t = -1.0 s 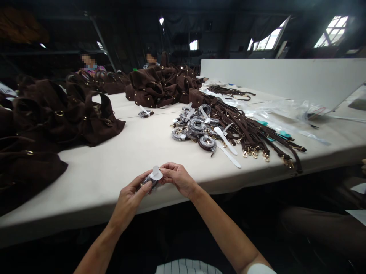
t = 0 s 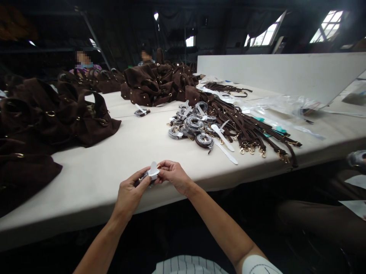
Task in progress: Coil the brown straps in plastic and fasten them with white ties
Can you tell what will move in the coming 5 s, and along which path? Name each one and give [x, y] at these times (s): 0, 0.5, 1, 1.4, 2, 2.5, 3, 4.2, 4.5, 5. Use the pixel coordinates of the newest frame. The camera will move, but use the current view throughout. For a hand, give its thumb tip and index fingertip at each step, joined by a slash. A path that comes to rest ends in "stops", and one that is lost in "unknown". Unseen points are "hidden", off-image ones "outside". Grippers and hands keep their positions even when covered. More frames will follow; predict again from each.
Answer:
coiled brown strap in plastic with white tie: [150, 177] [150, 174] [147, 178] [142, 175] [138, 176] [139, 178] [139, 176] [155, 165] [171, 161] [163, 183]
left hand: [152, 175]/[150, 168] [152, 177]/[148, 169] [152, 180]/[145, 171] [138, 174]/[139, 166] [126, 175]/[125, 178] [126, 175]/[124, 176] [127, 174]/[125, 177] [157, 180]/[154, 167] [152, 167]/[148, 154] [159, 176]/[163, 173]
right hand: [154, 172]/[157, 169] [157, 169]/[156, 172] [152, 172]/[152, 175] [142, 175]/[139, 176] [134, 178]/[141, 181] [138, 179]/[145, 181] [137, 176]/[145, 179] [155, 179]/[156, 163] [181, 173]/[175, 164] [173, 172]/[168, 187]

